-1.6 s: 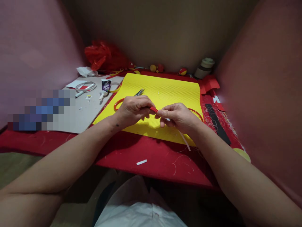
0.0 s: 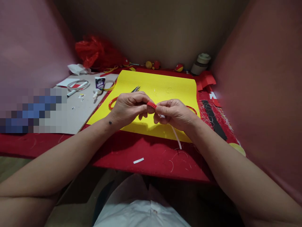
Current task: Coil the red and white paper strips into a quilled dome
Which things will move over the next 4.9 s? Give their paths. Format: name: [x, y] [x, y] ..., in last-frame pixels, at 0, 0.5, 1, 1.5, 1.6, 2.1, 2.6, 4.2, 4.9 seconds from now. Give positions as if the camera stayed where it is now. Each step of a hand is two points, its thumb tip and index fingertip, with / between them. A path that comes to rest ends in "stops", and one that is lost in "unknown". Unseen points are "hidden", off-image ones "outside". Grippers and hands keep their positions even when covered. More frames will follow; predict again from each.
red and white paper strip coil: [152, 105] [152, 107] [152, 106] [149, 107] [150, 107] [152, 106] [150, 107] [168, 71] [150, 98]
right hand: [154, 108]/[153, 115] [152, 104]/[153, 115] [153, 108]/[153, 116] [151, 107]/[153, 115] [149, 108]/[154, 116] [154, 108]/[152, 116] [151, 110]/[151, 117] [171, 65]/[161, 79] [153, 99]/[151, 108]

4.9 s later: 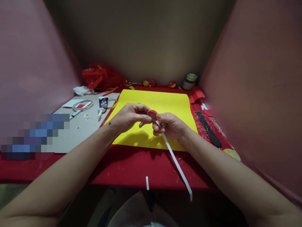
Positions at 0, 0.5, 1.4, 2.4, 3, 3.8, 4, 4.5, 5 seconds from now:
red and white paper strip coil: [153, 115] [152, 118] [150, 122] [151, 122] [150, 123] [147, 120] [147, 120] [149, 122] [150, 127]
left hand: [153, 120]/[153, 118] [153, 122]/[153, 120] [151, 122]/[149, 123] [154, 123]/[154, 126] [152, 123]/[151, 126] [149, 121]/[148, 123] [149, 122]/[148, 124] [149, 122]/[149, 125] [147, 125]/[146, 128]
right hand: [155, 116]/[154, 124] [154, 119]/[152, 126] [152, 125]/[151, 132] [151, 121]/[150, 133] [153, 114]/[150, 131] [152, 126]/[150, 130] [151, 126]/[151, 131] [152, 127]/[151, 131] [150, 128]/[151, 134]

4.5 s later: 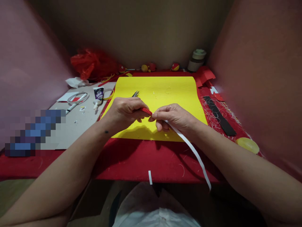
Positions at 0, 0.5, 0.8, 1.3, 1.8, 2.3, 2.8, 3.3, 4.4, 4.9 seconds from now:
red and white paper strip coil: [148, 112] [150, 118] [149, 119] [149, 118] [150, 121] [149, 118] [149, 113] [151, 116] stops
left hand: [148, 112]/[148, 115] [147, 116]/[146, 119] [145, 117]/[144, 121] [146, 116]/[144, 119] [146, 118]/[144, 122] [150, 116]/[148, 118] [153, 113]/[152, 117] [150, 114]/[151, 120] [152, 118]/[153, 119] [156, 119]/[156, 119]
right hand: [152, 117]/[151, 122] [150, 118]/[152, 126] [146, 119]/[152, 128] [151, 126]/[153, 131] [151, 125]/[151, 130] [148, 118]/[151, 127] [150, 115]/[151, 124] [152, 117]/[154, 125] [149, 123]/[156, 127] [155, 124]/[160, 127]

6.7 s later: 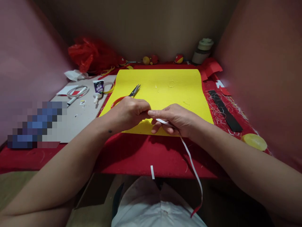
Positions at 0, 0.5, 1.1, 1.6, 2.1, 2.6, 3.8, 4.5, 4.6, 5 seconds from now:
red and white paper strip coil: [150, 113] [152, 105] [152, 105] [152, 109] [153, 106] [153, 105] [152, 105] stops
left hand: [150, 113]/[147, 117] [153, 109]/[155, 109] [151, 107]/[152, 108] [152, 110]/[151, 112] [154, 113]/[157, 108] [155, 108]/[156, 111] [156, 112]/[155, 111] [157, 109]/[156, 109] [157, 108]/[154, 110] [155, 110]/[152, 112]
right hand: [147, 115]/[153, 124] [155, 105]/[149, 117] [153, 109]/[154, 119] [153, 107]/[154, 120] [157, 108]/[155, 118] [156, 107]/[154, 117] [152, 105]/[157, 117] [154, 105]/[157, 117] [153, 106]/[155, 118] [152, 107]/[154, 120]

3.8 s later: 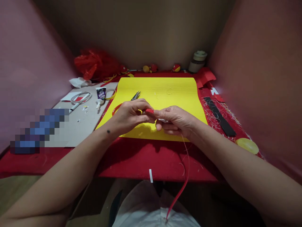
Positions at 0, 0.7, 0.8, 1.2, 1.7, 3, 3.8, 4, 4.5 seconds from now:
right hand: [150, 111]/[155, 122] [153, 112]/[155, 122] [151, 113]/[153, 123] [150, 113]/[153, 125] [149, 111]/[153, 123] [154, 104]/[153, 124] [151, 124]/[159, 128] [149, 116]/[154, 128] [153, 113]/[157, 123]

